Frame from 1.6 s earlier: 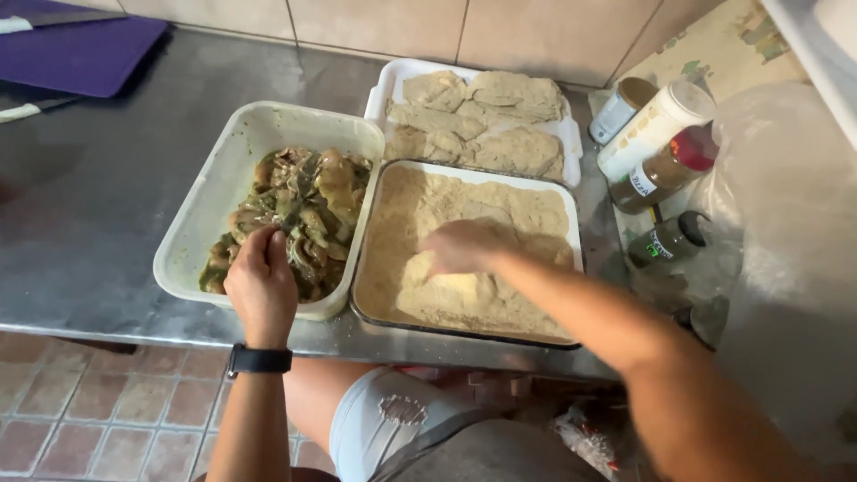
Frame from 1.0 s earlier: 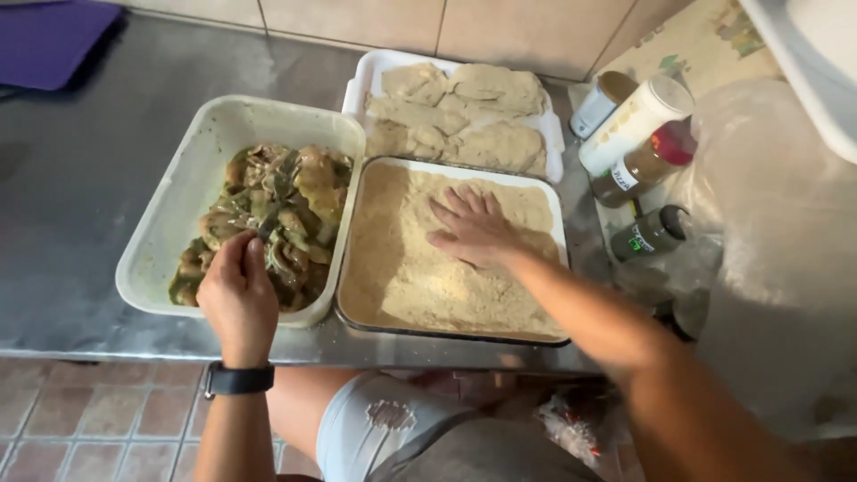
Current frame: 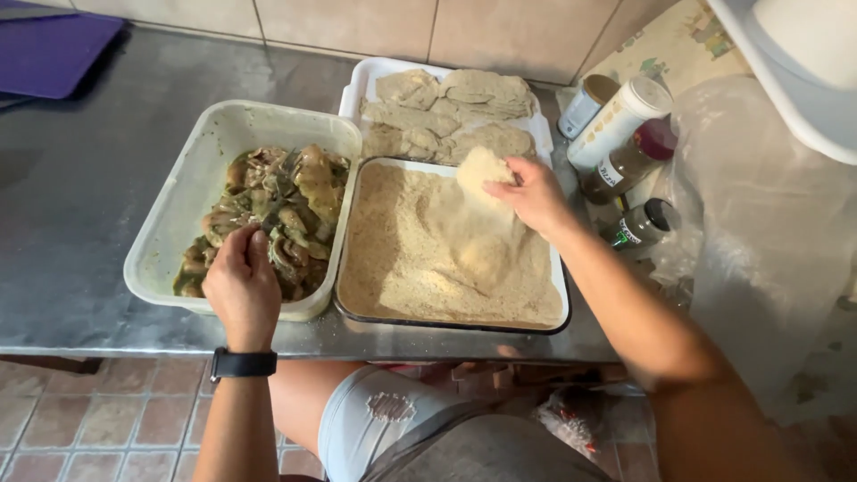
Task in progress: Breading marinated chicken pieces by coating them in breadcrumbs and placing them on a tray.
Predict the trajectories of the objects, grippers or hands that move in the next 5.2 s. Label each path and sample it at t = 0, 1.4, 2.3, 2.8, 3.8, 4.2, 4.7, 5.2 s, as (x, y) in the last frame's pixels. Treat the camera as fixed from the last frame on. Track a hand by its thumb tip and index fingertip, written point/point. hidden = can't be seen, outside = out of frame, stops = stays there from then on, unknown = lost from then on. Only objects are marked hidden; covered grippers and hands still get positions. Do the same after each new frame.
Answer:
metal fork: (276, 205) (274, 208) (273, 214) (271, 210) (277, 194) (277, 195) (272, 195) (267, 178)
chicken piece: (483, 201) (424, 237) (433, 248) (436, 231) (408, 70) (397, 112) (405, 115) (406, 113)
left hand: (258, 235)/(257, 228) (258, 238)/(258, 233) (260, 239)/(259, 234) (255, 237)/(255, 231) (257, 235)/(257, 228) (256, 236)/(257, 232) (253, 235)/(253, 229) (246, 222)/(247, 212)
right hand: (483, 188)/(494, 168) (385, 219)/(394, 189) (393, 244)/(408, 206) (432, 201)/(445, 192) (399, 41)/(408, 41) (420, 96)/(430, 95) (439, 110)/(454, 109) (376, 260)/(389, 230)

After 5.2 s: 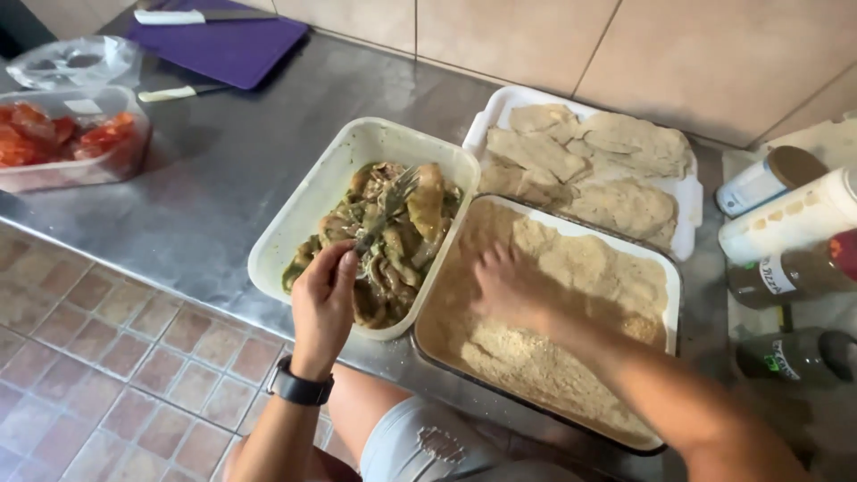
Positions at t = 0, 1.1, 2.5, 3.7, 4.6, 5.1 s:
metal fork: (380, 217) (541, 306) hidden hidden (416, 223) (374, 180)
long chicken piece: (426, 201) (540, 300) hidden hidden hidden hidden
pinkish chicken piece: hidden hidden hidden (434, 241) (437, 229) (424, 189)
left hand: (351, 255)/(354, 244) (484, 331)/(513, 321) (392, 262)/(410, 238) (315, 241)/(312, 247) (393, 251)/(396, 258) (363, 188)/(372, 196)
right hand: (462, 312)/(483, 282) (602, 276)/(604, 275) (544, 263)/(553, 253) (495, 277)/(520, 245) (495, 273)/(522, 237) (497, 272)/(524, 235)

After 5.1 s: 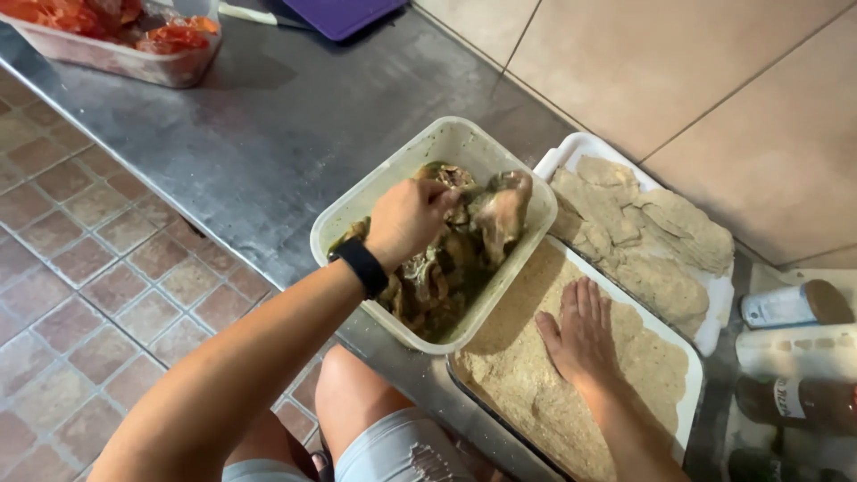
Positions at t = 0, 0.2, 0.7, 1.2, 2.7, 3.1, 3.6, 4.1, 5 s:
metal fork: (469, 191) (480, 166) hidden hidden (455, 243) (463, 240) (459, 246) stops
long chicken piece: hidden hidden hidden hidden (562, 329) (575, 333) (565, 317) (549, 343) (545, 338)
pinkish chicken piece: (503, 214) (502, 186) (459, 181) (424, 176) stops
left hand: (457, 197)/(458, 206) (449, 172)/(450, 184) (384, 206)/(383, 204) (445, 247)/(444, 251) (432, 255)/(431, 252) stops
right hand: (538, 315)/(570, 287) (536, 316)/(570, 287) (536, 315)/(569, 287) (535, 314)/(569, 286) (567, 317)/(578, 298) (566, 375)/(571, 348) (579, 385)/(582, 362) (522, 306)/(555, 280) (548, 316)/(571, 298)

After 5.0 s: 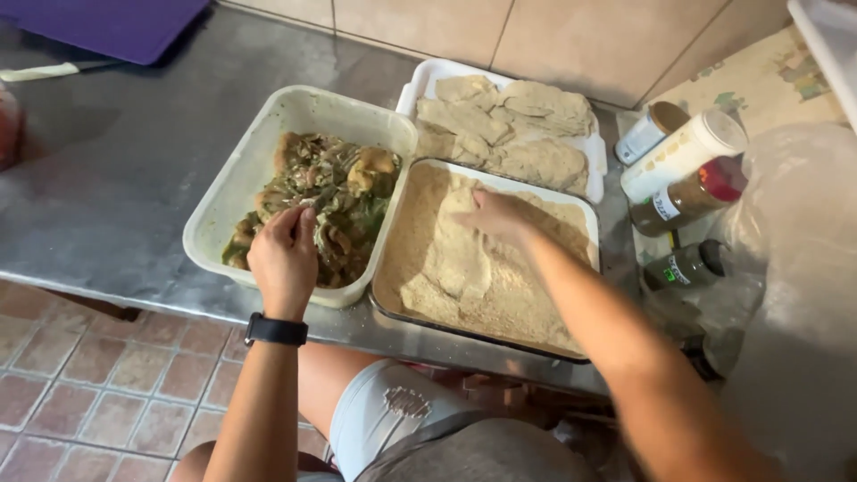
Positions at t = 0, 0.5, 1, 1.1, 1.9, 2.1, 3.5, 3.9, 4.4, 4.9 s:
long chicken piece: (459, 244) (501, 236) (488, 225) (488, 225) (488, 225) (488, 225) (488, 225) (449, 258) (447, 266) (457, 257)
right hand: (446, 222)/(465, 200) (510, 253)/(499, 224) (406, 291)/(425, 273) (439, 286)/(437, 274) (454, 241)/(471, 209) (455, 253)/(473, 219) (493, 259)/(502, 239) (422, 220)/(434, 196) (409, 273)/(426, 220) (453, 214)/(449, 202)

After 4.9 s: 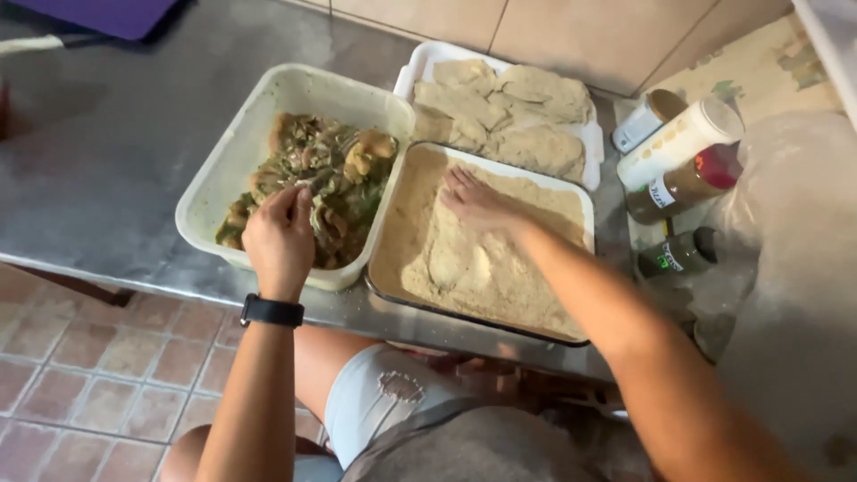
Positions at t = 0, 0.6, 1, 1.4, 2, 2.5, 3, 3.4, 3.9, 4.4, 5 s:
long chicken piece: (451, 241) (483, 166) (455, 217) (455, 217) (452, 226) (454, 230) (481, 188) (487, 213) (487, 213) (488, 225) (497, 235)
right hand: (447, 197)/(443, 186) (482, 168)/(491, 130) (484, 218)/(502, 197) (475, 226)/(507, 202) (417, 207)/(445, 170) (427, 194)/(452, 191) (488, 176)/(495, 162) (467, 269)/(450, 256) (464, 257)/(449, 239) (444, 211)/(468, 180) (481, 188)/(499, 171)

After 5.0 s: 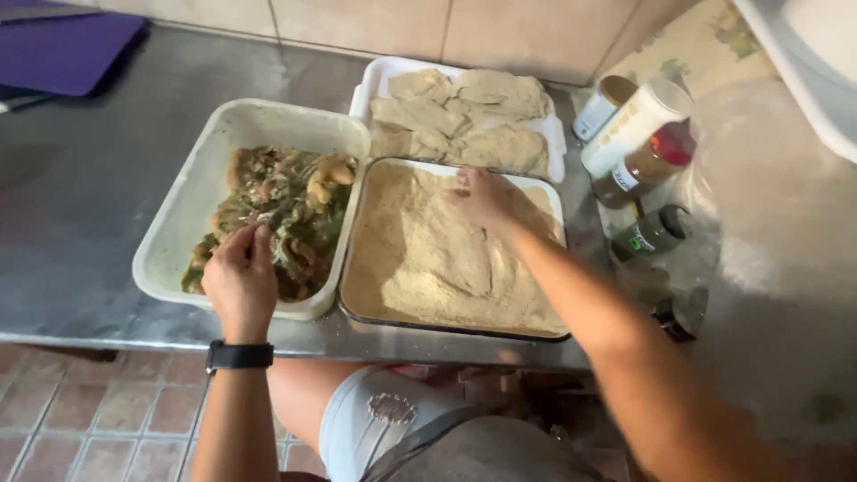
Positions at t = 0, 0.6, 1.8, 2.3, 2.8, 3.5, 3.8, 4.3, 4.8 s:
metal fork: (284, 208) (281, 204) (287, 207) (288, 206) (287, 205) (282, 201) (282, 199) (281, 196) (270, 192)
long chicken piece: (462, 241) (469, 190) (427, 245) (428, 250) (437, 240) (472, 179) (455, 89) (408, 108) (417, 108)
right hand: (444, 195)/(461, 176) (464, 197)/(470, 170) (380, 219)/(406, 189) (383, 217)/(404, 189) (409, 196)/(431, 190) (486, 150)/(486, 127) (456, 58)/(466, 57) (440, 94)/(454, 91) (390, 150)/(407, 161)

